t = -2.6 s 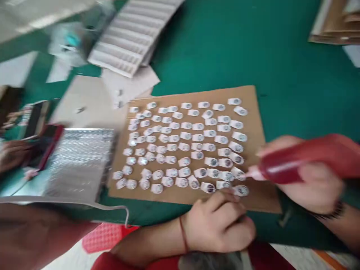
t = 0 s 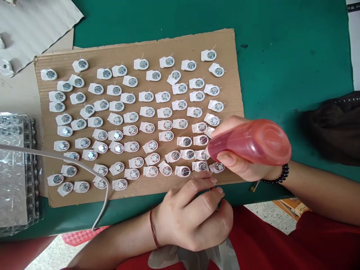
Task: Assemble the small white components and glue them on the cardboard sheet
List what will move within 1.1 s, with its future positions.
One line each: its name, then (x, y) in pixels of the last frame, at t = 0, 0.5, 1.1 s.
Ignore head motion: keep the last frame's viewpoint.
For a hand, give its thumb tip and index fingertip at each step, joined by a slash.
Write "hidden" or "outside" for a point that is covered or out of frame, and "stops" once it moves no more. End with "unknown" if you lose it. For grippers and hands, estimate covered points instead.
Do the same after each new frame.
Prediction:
red glue squeeze bottle: (250, 143) (254, 143) (254, 154)
right hand: (210, 158)/(213, 145) (206, 159)/(214, 144) (209, 163)/(218, 151)

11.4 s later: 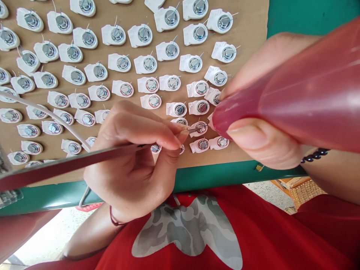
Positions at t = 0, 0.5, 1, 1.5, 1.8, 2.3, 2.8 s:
flat slim metal tool: hidden hidden (188, 168) (240, 173) (234, 165) (231, 163) (231, 164)

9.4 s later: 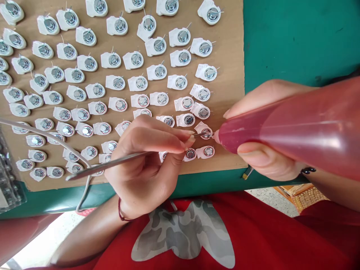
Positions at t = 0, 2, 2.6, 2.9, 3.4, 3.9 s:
red glue squeeze bottle: hidden outside (329, 73) stops
flat slim metal tool: (127, 158) (210, 181) (187, 185) (187, 185) (187, 185) hidden
pointed metal tweezers: (248, 172) (248, 172) (248, 172) outside hidden hidden
small white component with metal disc: (204, 131) hidden hidden hidden (126, 182) (113, 206)
left hand: (181, 140)/(189, 153) (190, 204)/(193, 183) (206, 137)/(203, 128) (208, 136)/(205, 131) (126, 203)/(142, 167) (118, 207)/(117, 199)

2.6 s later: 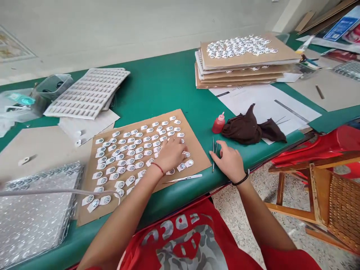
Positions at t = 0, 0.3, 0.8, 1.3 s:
pointed metal tweezers: (214, 155) (221, 154) (218, 128) (178, 172)
small white component with metal disc: hidden hidden (160, 168) (148, 200)
left hand: (186, 153)/(185, 152) (188, 154)/(186, 153) (162, 168)/(164, 164) (151, 197)/(149, 198)
right hand: (213, 152)/(216, 144) (219, 152)/(216, 151) (208, 130)/(205, 131) (160, 179)/(156, 180)

